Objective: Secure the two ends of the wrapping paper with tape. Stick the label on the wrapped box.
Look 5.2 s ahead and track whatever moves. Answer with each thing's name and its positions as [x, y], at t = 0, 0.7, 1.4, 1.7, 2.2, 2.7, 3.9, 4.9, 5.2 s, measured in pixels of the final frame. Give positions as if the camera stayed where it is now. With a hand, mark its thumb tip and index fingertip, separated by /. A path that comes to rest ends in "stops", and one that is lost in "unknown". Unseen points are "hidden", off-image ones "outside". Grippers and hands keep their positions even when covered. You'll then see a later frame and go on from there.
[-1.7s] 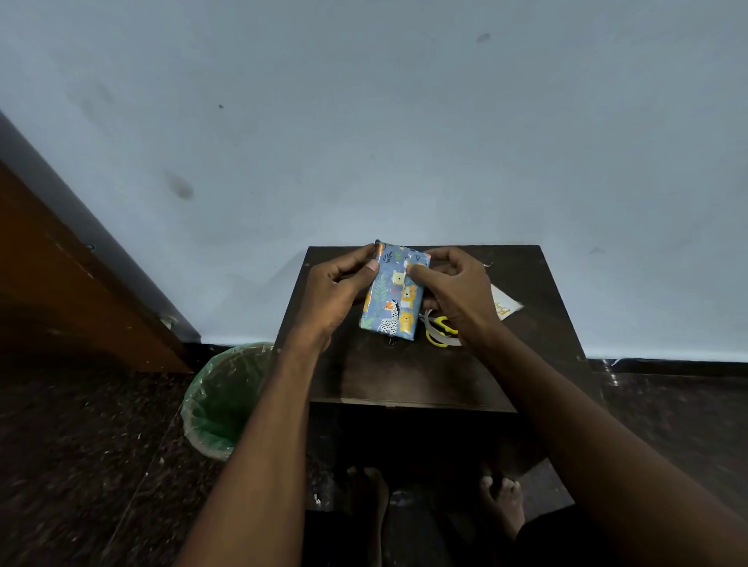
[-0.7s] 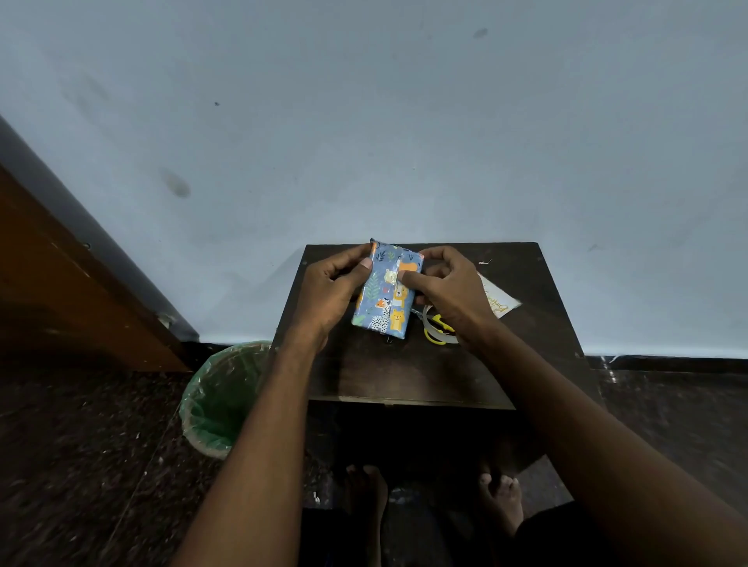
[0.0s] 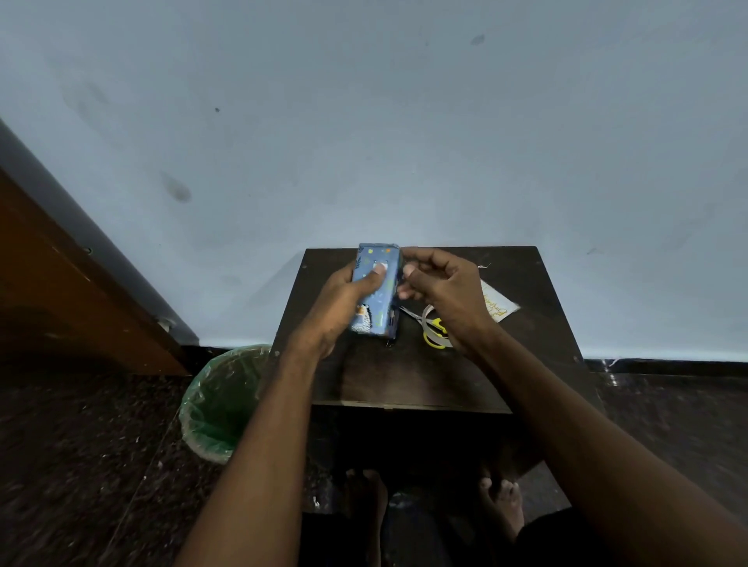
blue gift-wrapped box: [376, 291] [381, 291] [389, 294] [391, 296] [388, 296] [368, 292] [377, 319] stops
white birthday label with gold balloons: [496, 302] [496, 302] [496, 302] [496, 302] [496, 302] [496, 302] [466, 297] [441, 251] [370, 270]
left hand: [381, 270]/[389, 272] [368, 259]/[384, 274] [375, 257]/[387, 251] [377, 262]/[386, 250] [371, 265]/[377, 261] [350, 285]/[346, 296] [442, 284]/[450, 272] [404, 256]/[383, 228] [351, 249]/[357, 234]
right hand: [407, 271]/[406, 258] [402, 273]/[394, 268] [393, 277]/[406, 261] [403, 278]/[404, 264] [401, 278]/[410, 258] [385, 315]/[393, 276] [473, 301]/[468, 298] [440, 259]/[450, 248] [387, 259]/[400, 250]

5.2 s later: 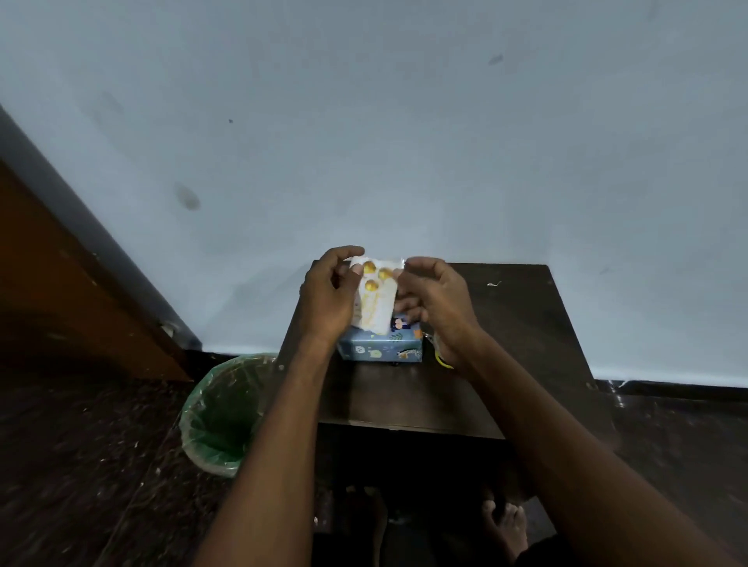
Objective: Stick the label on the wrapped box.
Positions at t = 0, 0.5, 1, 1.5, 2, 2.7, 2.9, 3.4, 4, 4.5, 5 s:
white birthday label with gold balloons: [375, 293] [371, 305] [368, 321] [388, 326] stops
roll of clear tape: [451, 348] [451, 348] [451, 348] [448, 343] [433, 290] [436, 269] [438, 268] [421, 302] [418, 301] [427, 290] [426, 288]
left hand: [356, 265]/[362, 251] [387, 345]/[376, 284] [377, 353]/[371, 293] [408, 296]/[413, 287] [430, 297]/[434, 262] [417, 276]/[413, 274] [417, 272]/[414, 268] [402, 273]/[406, 276] [390, 263]/[402, 275] [387, 257]/[399, 265] [400, 260]/[403, 259]
right hand: [392, 278]/[406, 268] [399, 311]/[410, 290] [392, 305]/[399, 297] [435, 349]/[444, 340] [450, 295]/[437, 291] [426, 289]/[427, 282] [427, 285]/[429, 281] [411, 285]/[425, 291] [431, 271]/[421, 276] [426, 271]/[423, 269] [425, 268]/[426, 266]

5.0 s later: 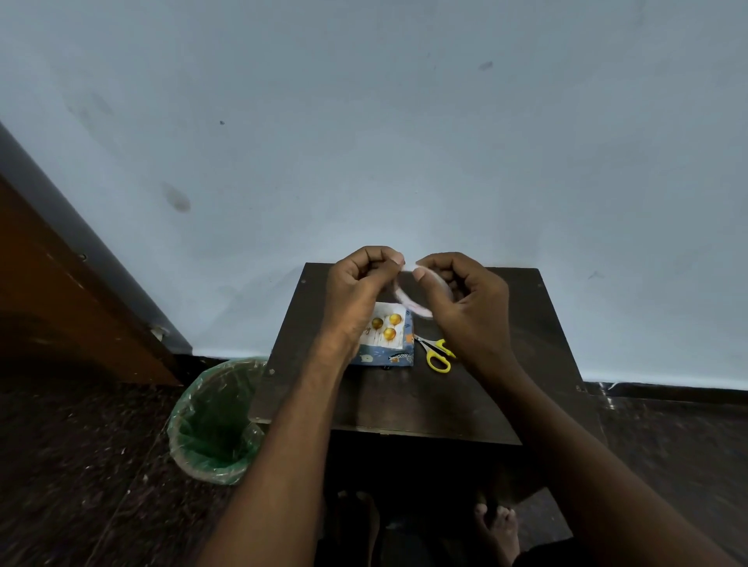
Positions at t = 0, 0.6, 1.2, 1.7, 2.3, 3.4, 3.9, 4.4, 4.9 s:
roll of clear tape: [422, 291] [417, 306] [419, 308] [420, 323] [431, 322] [416, 319] [417, 318] [419, 320] [423, 320]
yellow-handled scissors: [434, 351] [434, 351] [434, 351] [434, 351] [434, 351] [436, 351] [454, 298] [450, 302] [447, 302]
left hand: [396, 263]/[399, 262] [391, 258]/[393, 271] [402, 269]/[399, 261] [412, 281]/[408, 270] [412, 276]/[411, 271] [416, 284]/[411, 268] [413, 285]/[409, 267] [412, 294]/[415, 270] [411, 302]/[421, 275]
right hand: [421, 271]/[422, 269] [430, 278]/[414, 283] [422, 292]/[411, 288] [415, 302]/[408, 290] [432, 302]/[421, 300] [444, 355]/[446, 344] [467, 307]/[445, 293] [452, 319]/[441, 296] [452, 313]/[437, 292]

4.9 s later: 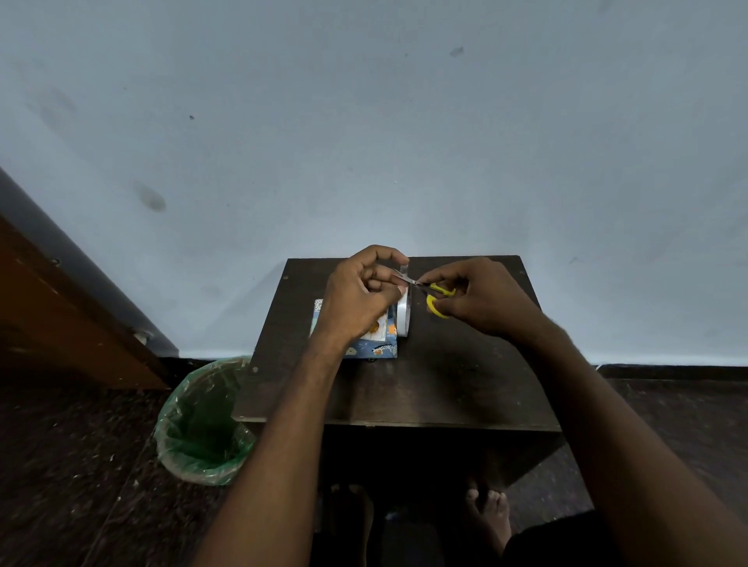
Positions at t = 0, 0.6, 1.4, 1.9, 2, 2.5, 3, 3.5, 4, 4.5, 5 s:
white birthday label with gold balloons: [372, 326] [372, 326] [372, 326] [372, 326] [372, 326] [372, 326] [358, 315] [359, 313] [349, 316] [341, 318] [341, 316]
roll of clear tape: [404, 310] [400, 308] [415, 316] [418, 311] [417, 303] [422, 297] [415, 325] [421, 323] [428, 321] stops
yellow-handled scissors: [429, 291] [441, 313] [434, 323] stops
small piece of clear tape: [404, 268] [381, 256] hidden hidden hidden hidden [352, 259] [340, 270] [328, 280] [328, 289] [326, 291]
left hand: [394, 293]/[402, 266] [392, 284]/[381, 248] [411, 278]/[379, 236] [411, 270]/[374, 238] [412, 271]/[375, 239] [395, 285]/[364, 242] [377, 350]/[354, 257] [382, 343]/[349, 247] [314, 310]/[324, 280] [306, 296]/[325, 289] [321, 284]/[328, 292]
right hand: [434, 303]/[419, 282] [445, 320]/[438, 311] [421, 292]/[406, 280] [425, 289]/[410, 279] [429, 282]/[414, 274] [431, 276]/[413, 266] [416, 302]/[389, 292] [366, 316]/[368, 294] [369, 320]/[345, 310] [345, 315]/[341, 298] [348, 316]/[334, 294]

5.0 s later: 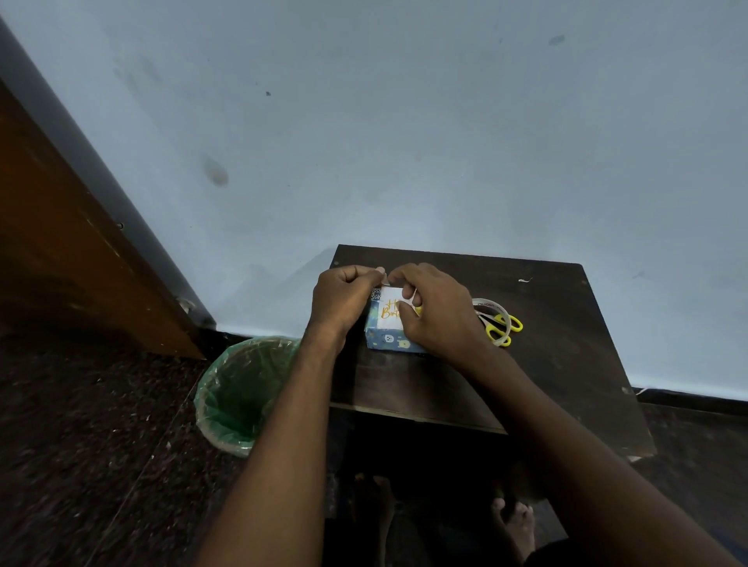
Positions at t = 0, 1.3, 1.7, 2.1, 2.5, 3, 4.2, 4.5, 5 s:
white birthday label with gold balloons: [397, 307] [396, 308] [391, 308] [392, 307] [392, 308] [433, 313] stops
roll of clear tape: [486, 321] [486, 321] [486, 321] [486, 321] [486, 321] hidden [480, 274] [471, 276] [458, 279]
left hand: [380, 273]/[386, 282] [379, 286]/[383, 284] [382, 282]/[381, 296] [377, 282]/[383, 267] [374, 283]/[388, 274] [366, 266]/[384, 255] [456, 282]/[462, 254] [451, 280]/[452, 251] [443, 270]/[441, 250]
right hand: [404, 308]/[393, 285] [404, 304]/[387, 281] [405, 304]/[387, 295] [405, 305]/[386, 294] [404, 303]/[386, 294] [434, 282]/[423, 276] [480, 288]/[484, 289] [470, 291]/[472, 285] [481, 298]/[464, 273]

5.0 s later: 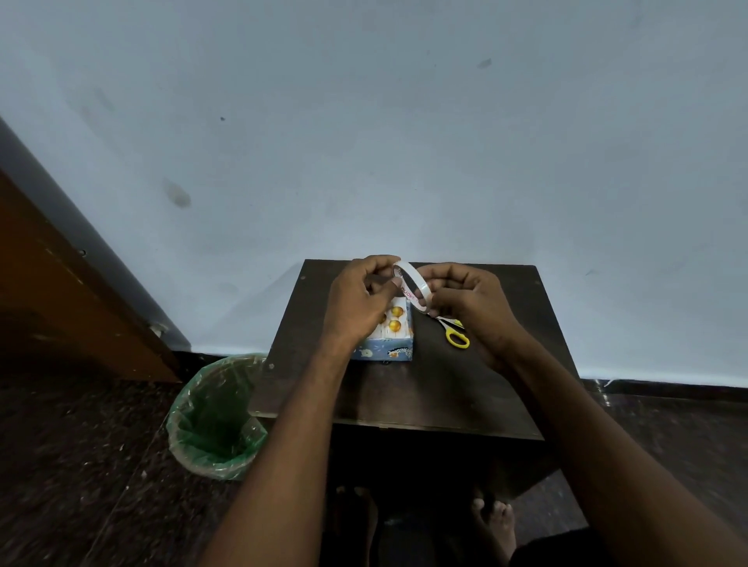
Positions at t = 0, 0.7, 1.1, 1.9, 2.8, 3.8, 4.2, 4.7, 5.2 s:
roll of clear tape: [413, 286] [422, 280] [432, 286] [423, 306] [426, 321] [416, 316] stops
yellow-handled scissors: [450, 327] [450, 327] [450, 327] [450, 327] [453, 327] [452, 298] [449, 301] [448, 298] [455, 296]
small piece of clear tape: hidden hidden hidden hidden hidden hidden hidden [425, 276] [413, 263]
left hand: [399, 279]/[397, 260] [405, 274]/[398, 252] [418, 281]/[417, 258] [415, 272]/[417, 274] [430, 290]/[428, 274] [409, 288]/[412, 269] [413, 295]/[419, 269] [416, 298]/[425, 273] [415, 294]/[413, 255]
right hand: [435, 304]/[418, 281] [421, 292]/[425, 285] [438, 281]/[434, 275] [438, 289]/[424, 277] [468, 327]/[452, 318] [460, 313]/[448, 299] [453, 320]/[441, 297] [453, 313]/[438, 291] [461, 306]/[446, 290]

